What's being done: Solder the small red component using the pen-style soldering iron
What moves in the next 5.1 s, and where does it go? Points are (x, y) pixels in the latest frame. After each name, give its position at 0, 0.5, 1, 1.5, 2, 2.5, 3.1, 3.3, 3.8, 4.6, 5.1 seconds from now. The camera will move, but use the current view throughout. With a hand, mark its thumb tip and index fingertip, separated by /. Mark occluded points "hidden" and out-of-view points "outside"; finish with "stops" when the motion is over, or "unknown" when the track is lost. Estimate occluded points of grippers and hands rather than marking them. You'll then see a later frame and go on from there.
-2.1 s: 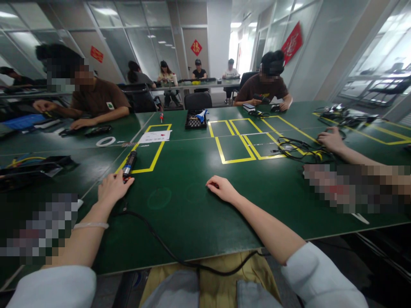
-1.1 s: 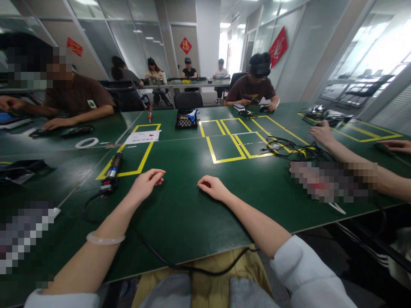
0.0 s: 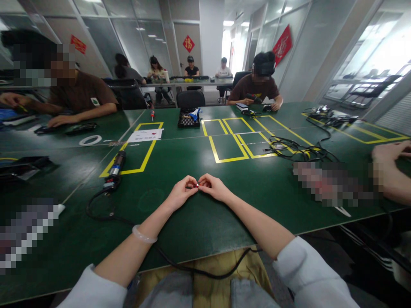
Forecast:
black pen-style soldering iron with blue label: (116, 168) (116, 168) (117, 168) (134, 168) (186, 171) (196, 173) (197, 170) (195, 170) (148, 169) (116, 168) (108, 172)
left hand: (199, 189)/(197, 186) (159, 173)/(151, 163) (124, 184)/(112, 181) (142, 184)/(132, 178) (190, 190)/(185, 175) (198, 193)/(194, 176) (199, 188)/(193, 174) (195, 188)/(188, 173) (149, 184)/(140, 175) (119, 182)/(110, 181) (181, 177)/(185, 173)

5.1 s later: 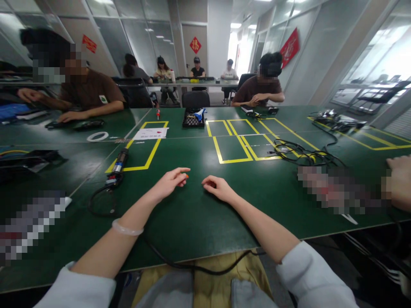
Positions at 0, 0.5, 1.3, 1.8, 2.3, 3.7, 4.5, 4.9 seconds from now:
black pen-style soldering iron with blue label: (119, 167) (119, 167) (119, 167) (119, 167) (117, 165) (200, 171) (184, 168) (144, 168)
left hand: (188, 175)/(190, 171) (197, 183)/(202, 181) (199, 189)/(199, 185) (179, 176)/(179, 169) (124, 182)/(114, 175) (201, 191)/(198, 176) (183, 185)/(177, 171) (145, 182)/(137, 173)

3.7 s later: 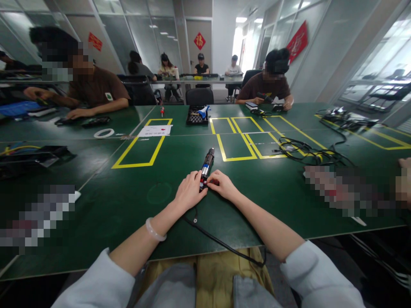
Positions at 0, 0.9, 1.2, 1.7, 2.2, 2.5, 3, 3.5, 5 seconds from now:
black pen-style soldering iron with blue label: (207, 168) (190, 164) (150, 164) (118, 166) (116, 168) (116, 168) (116, 168) (116, 168) (125, 166)
left hand: (206, 188)/(204, 173) (189, 181)/(183, 168) (151, 178)/(143, 169) (122, 178)/(109, 171) (156, 170)/(155, 171) (204, 183)/(209, 176) (202, 181)/(203, 185) (204, 187)/(203, 183) (133, 182)/(124, 177)

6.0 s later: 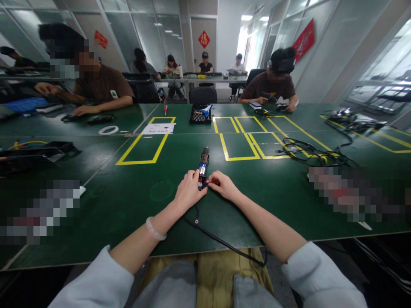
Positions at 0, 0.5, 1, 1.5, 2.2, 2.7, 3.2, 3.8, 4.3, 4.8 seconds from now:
black pen-style soldering iron with blue label: (203, 168) (203, 167) (198, 167) (151, 164) (133, 165) (116, 166) (116, 166) (116, 166) (116, 166) (130, 164)
left hand: (206, 187)/(201, 173) (206, 187)/(201, 172) (202, 184)/(195, 168) (151, 180)/(143, 168) unknown

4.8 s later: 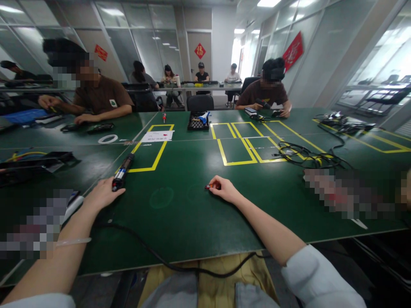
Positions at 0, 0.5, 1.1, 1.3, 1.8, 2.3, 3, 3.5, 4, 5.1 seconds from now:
black pen-style soldering iron with blue label: (134, 173) (144, 171) (198, 172) (203, 172) (203, 173) (204, 170) (148, 169) (122, 169) stops

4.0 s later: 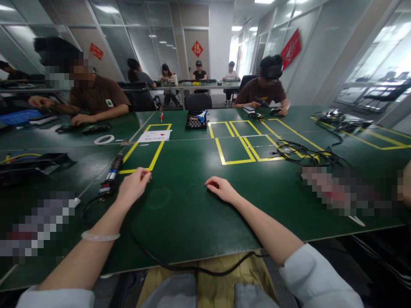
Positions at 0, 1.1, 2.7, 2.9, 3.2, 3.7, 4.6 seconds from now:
black pen-style soldering iron with blue label: (112, 174) (112, 174) (112, 173) (118, 172) (127, 172) (181, 172) (194, 172)

